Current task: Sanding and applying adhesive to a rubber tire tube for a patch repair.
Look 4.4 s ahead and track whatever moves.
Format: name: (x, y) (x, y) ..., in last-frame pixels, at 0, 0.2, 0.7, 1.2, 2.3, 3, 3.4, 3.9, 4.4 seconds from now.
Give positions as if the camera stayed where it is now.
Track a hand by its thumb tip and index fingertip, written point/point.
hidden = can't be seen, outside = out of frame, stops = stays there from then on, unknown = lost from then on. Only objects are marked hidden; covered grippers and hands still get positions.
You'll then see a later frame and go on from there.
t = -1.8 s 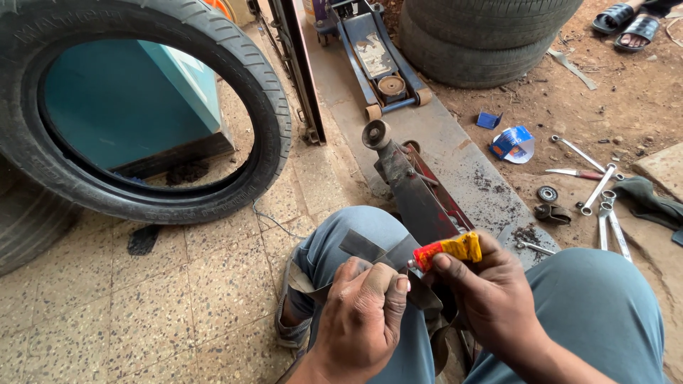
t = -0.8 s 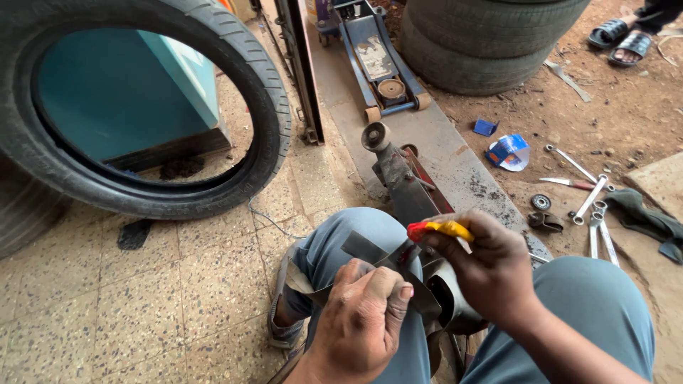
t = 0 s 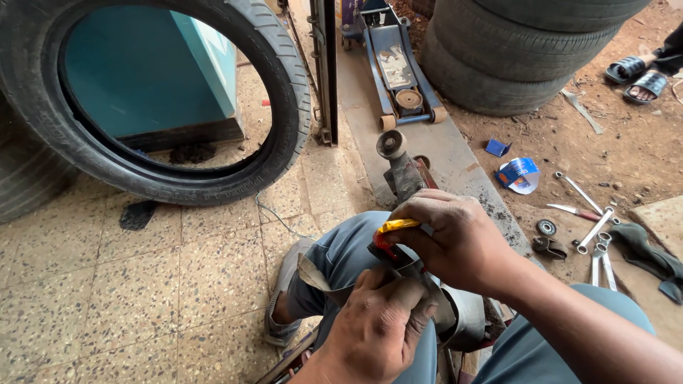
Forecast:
red and yellow adhesive tube: (391, 230) (404, 227) (468, 278) (456, 283) (458, 372) (448, 378) stops
long gray rubber strip: (339, 293) (398, 259) (406, 260) (410, 255) (404, 279) (419, 270) (403, 265) (395, 267) (392, 267)
left hand: (431, 304)/(428, 286) (431, 301)/(425, 291) (430, 287)/(425, 292) (434, 295)/(422, 285) (427, 320)/(411, 310) (436, 309)/(428, 301) (416, 302)/(411, 293) (388, 313)/(394, 281) (388, 311)/(387, 281)
right hand: (393, 236)/(393, 227) (407, 233)/(404, 220) (480, 285)/(471, 279) (467, 287)/(459, 281) (469, 375)/(462, 351) outside/(626, 345) (423, 326)/(429, 274) (417, 315)/(428, 273) (420, 311)/(433, 275)

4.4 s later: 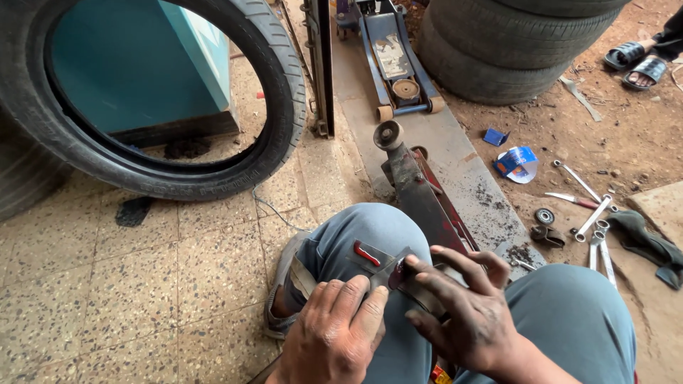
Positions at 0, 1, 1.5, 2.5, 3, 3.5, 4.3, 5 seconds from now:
right hand: (411, 315)/(424, 278) (408, 317)/(421, 274) (409, 314)/(426, 279) (397, 334)/(414, 294) (410, 315)/(426, 278) (412, 320)/(426, 284) (414, 325)/(422, 293) (407, 326)/(411, 293)

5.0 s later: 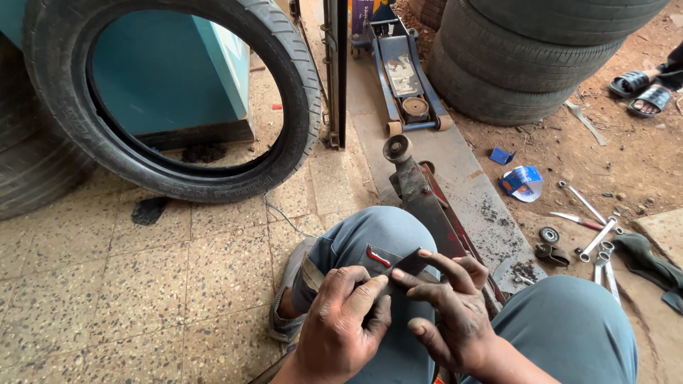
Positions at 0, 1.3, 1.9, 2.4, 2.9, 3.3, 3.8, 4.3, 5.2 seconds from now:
left hand: (388, 301)/(382, 275) (389, 324)/(397, 282) (389, 327)/(399, 285) (390, 328)/(397, 290) (392, 329)/(400, 288) (386, 328)/(398, 284) (385, 331)/(398, 287) (398, 327)/(401, 284) (388, 329)/(400, 282)
right hand: (410, 320)/(415, 290) (412, 296)/(397, 273) (409, 310)/(401, 277) (400, 303)/(394, 266) (393, 303)/(371, 253) (413, 318)/(393, 264) (407, 339)/(402, 279) (392, 330)/(383, 259) (414, 346)/(408, 280)

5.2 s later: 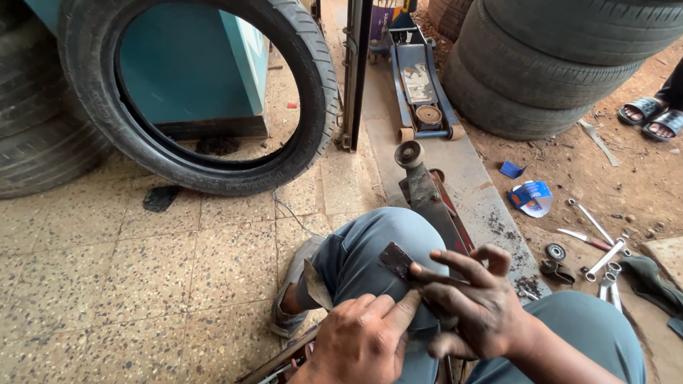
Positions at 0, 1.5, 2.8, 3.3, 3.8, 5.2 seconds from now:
long gray rubber strip: (403, 271) (411, 278) (423, 289) (424, 292) (425, 292) (421, 285)
right hand: (427, 352)/(423, 286) (418, 310)/(401, 262) outside/(480, 345) outside/(448, 368) outside/(435, 367) (443, 313)/(453, 283)

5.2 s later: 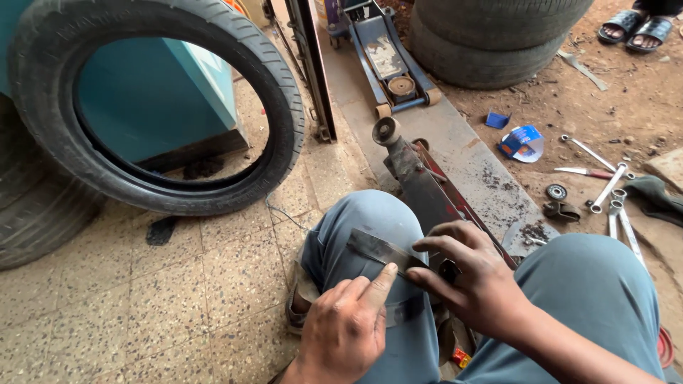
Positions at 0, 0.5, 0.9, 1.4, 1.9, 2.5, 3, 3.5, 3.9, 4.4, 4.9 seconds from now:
long gray rubber strip: (391, 255) (453, 259) (433, 230) (423, 195) (408, 203) (426, 197) (419, 203) (429, 203) (414, 203) (436, 185) (568, 174)
left hand: (380, 304)/(389, 261) (339, 266)/(334, 251) outside outside/(308, 1) (320, 0)/(336, 12) (348, 9)/(363, 21) (368, 30)/(380, 27) (400, 72)/(429, 43) (397, 58)/(407, 33) (416, 75)/(441, 62) (463, 121)/(518, 63)
right hand: (416, 276)/(420, 246) (496, 227)/(494, 226) unknown

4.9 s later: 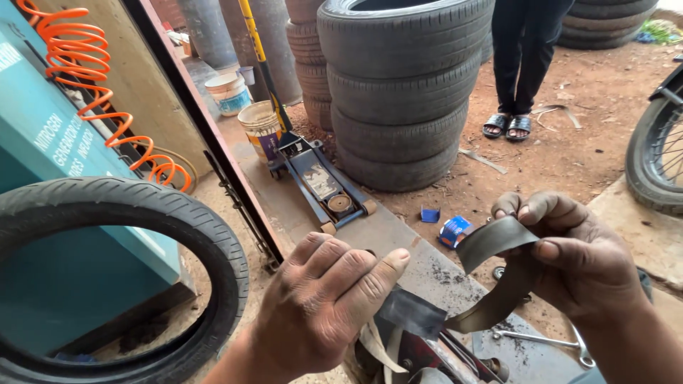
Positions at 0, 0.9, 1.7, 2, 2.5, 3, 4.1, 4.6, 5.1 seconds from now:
long gray rubber strip: (470, 318) (421, 360) (390, 366) (389, 366) (420, 374) (415, 377) stops
left hand: (372, 296)/(397, 248) (386, 286)/(394, 269) (365, 273)/(369, 239) (363, 274)/(367, 241) (382, 310)/(380, 312) (384, 297)/(368, 311) (379, 288)/(364, 316) (379, 287)/(364, 316) (375, 290)/(365, 304)
right hand: (546, 244)/(527, 217) (478, 255)/(477, 246) (458, 290)/(459, 277) (456, 293)/(456, 280) (446, 238)/(445, 247) (439, 244)/(442, 252) (423, 259)/(428, 265) (423, 259)/(428, 265) (426, 263)/(428, 267)

